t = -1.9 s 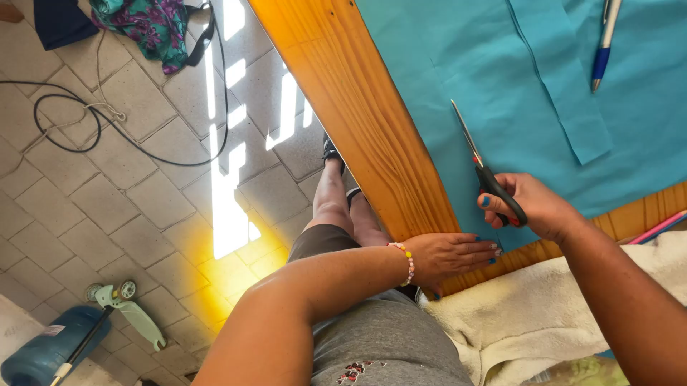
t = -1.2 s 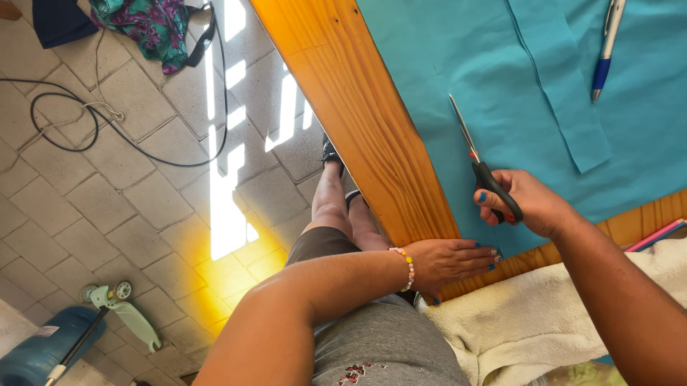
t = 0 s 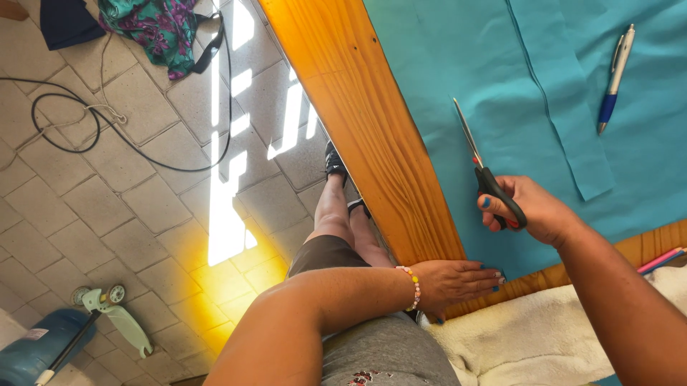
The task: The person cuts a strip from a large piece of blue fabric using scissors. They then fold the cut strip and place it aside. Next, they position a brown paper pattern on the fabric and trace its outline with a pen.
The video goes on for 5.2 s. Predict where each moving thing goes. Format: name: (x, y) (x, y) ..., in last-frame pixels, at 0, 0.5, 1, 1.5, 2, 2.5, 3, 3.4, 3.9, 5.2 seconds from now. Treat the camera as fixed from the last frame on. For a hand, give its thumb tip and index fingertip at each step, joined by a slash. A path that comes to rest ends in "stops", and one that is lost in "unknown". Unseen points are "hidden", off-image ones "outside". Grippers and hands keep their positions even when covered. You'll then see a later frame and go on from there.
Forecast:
black and red scissors: (482, 173) (479, 165) (475, 154) (472, 141) (467, 129) (462, 119) (460, 113) (459, 110) (455, 96) (450, 85)
left hand: (444, 325)/(496, 287) (442, 326)/(494, 287) (441, 325)/(493, 286) (443, 324)/(493, 286) (442, 325)/(491, 286) (443, 327)/(491, 285) (442, 325)/(491, 284) (444, 327)/(490, 284) (444, 329)/(491, 284) (358, 164)/(400, 85)
right hand: (476, 200)/(489, 208) (474, 193)/(489, 201) (469, 182)/(487, 190) (464, 170)/(483, 181) (459, 157)/(478, 169) (455, 148)/(474, 163) (451, 141)/(470, 155) (452, 140)/(471, 150) (448, 127)/(468, 136) (443, 118)/(462, 131)

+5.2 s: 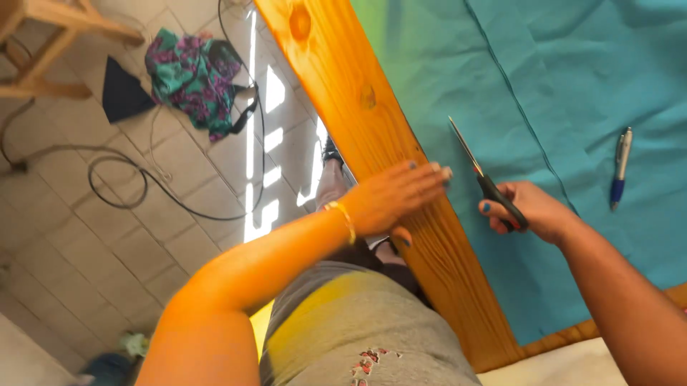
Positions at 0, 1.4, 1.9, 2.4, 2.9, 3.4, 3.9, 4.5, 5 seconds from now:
black and red scissors: (483, 180) (480, 170) (481, 167) (477, 161) (474, 156) (473, 154) (469, 145) (465, 135) (462, 132)
left hand: (412, 246)/(446, 188) (386, 203)/(434, 144) stops
right hand: (479, 207)/(496, 216) (473, 198)/(487, 197) (475, 195)/(495, 194) (476, 190)/(482, 186) (468, 185)/(485, 184) (467, 182)/(483, 182) (462, 173)/(480, 171) (460, 166)/(471, 165) (457, 160)/(470, 162)

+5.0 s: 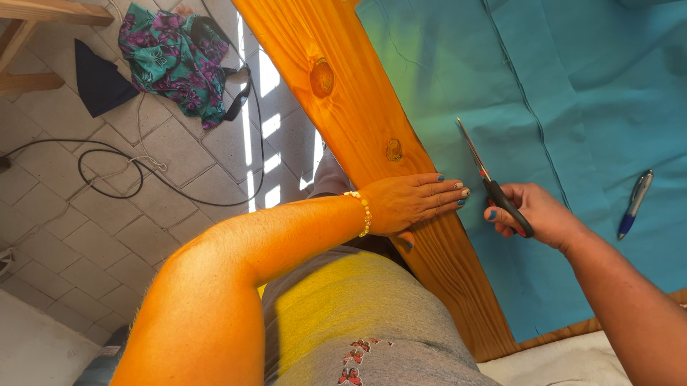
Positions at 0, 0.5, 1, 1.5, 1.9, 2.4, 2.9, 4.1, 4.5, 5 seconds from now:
black and red scissors: (489, 183) (486, 174) (485, 170) (481, 160) (480, 154) (477, 147) (476, 137) (471, 123) (470, 117) (467, 109)
right hand: (483, 214)/(496, 215) (479, 205)/(490, 203) (479, 201)/(489, 203) (474, 191)/(487, 194) (473, 187)/(482, 189) (469, 177)/(487, 184) (470, 169)/(483, 173) (462, 154)/(476, 162) (463, 150)/(474, 157) (461, 142)/(473, 152)

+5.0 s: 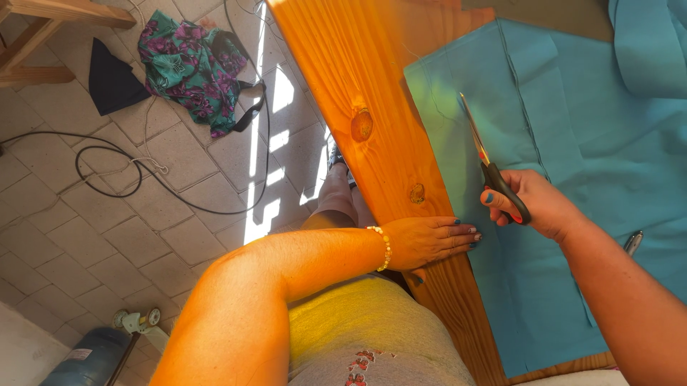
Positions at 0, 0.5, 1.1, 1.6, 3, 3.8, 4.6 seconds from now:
black and red scissors: (489, 166) (488, 156) (488, 153) (486, 143) (482, 131) (478, 121) (475, 109)
right hand: (482, 195)/(492, 205) (480, 185)/(489, 192) (479, 183)/(490, 192) (479, 174)/(486, 180) (473, 162)/(488, 173) (468, 151)/(483, 161) (466, 141)/(481, 151)

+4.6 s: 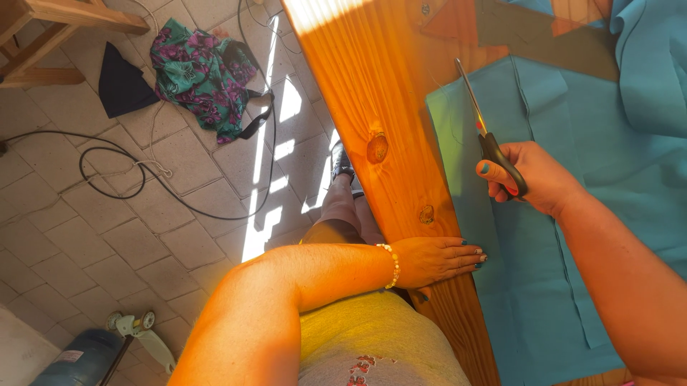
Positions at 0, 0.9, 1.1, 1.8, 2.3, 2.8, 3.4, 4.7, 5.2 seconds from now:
black and red scissors: (486, 137) (588, 231) (545, 318) outside outside stops
long blue fabric strip: (479, 231) (479, 231) (479, 231) (477, 275) (477, 274) (561, 226) (544, 213) (539, 236) (534, 273)
blue fabric strip with curled end: (653, 99) (653, 99) (653, 99) (653, 99) (653, 99) (653, 99) (653, 99) (653, 99) outside
left hand: (428, 301)/(477, 268) (433, 200)/(439, 184) (443, 128)/(433, 82) (373, 123)/(388, 116) (394, 136)/(410, 115) (522, 7)/outside (573, 87)/(640, 50) (498, 78)/(502, 77) outside
right hand: (477, 168)/(491, 178) (550, 257)/(560, 256) (513, 328)/(525, 336) outside (507, 361)/(510, 371) (600, 346)/(623, 350) (591, 327)/(601, 332) unknown

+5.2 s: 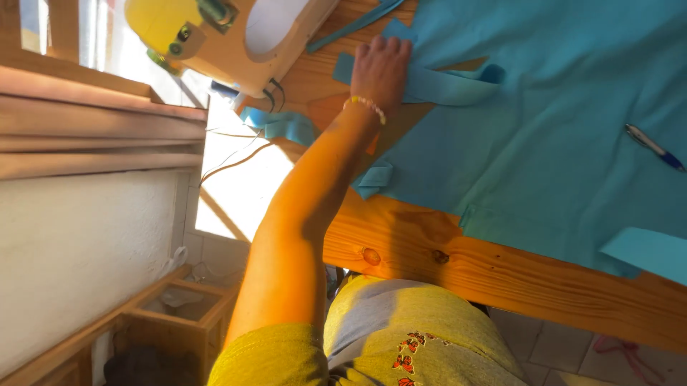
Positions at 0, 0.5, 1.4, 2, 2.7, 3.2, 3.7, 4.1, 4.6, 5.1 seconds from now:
long blue fabric strip: (551, 238) (599, 255) (566, 306) (525, 271) (639, 278) outside outside (669, 285) (669, 294) (680, 299)
blue fabric strip with curled end: (435, 86) (481, 100) (462, 202) (573, 239) (423, 221) (431, 229) (445, 234) (456, 245) (454, 245) (469, 256)
left hand: (391, 72)/(405, 54) (505, 152)/(516, 154) (543, 257)/(526, 229) (591, 188)/(589, 221) (272, 192)/(269, 186) (572, 302)/(584, 283) (580, 283)/(582, 283) (561, 296)/(598, 285) (585, 306)/(592, 294) (617, 314)/(644, 283)

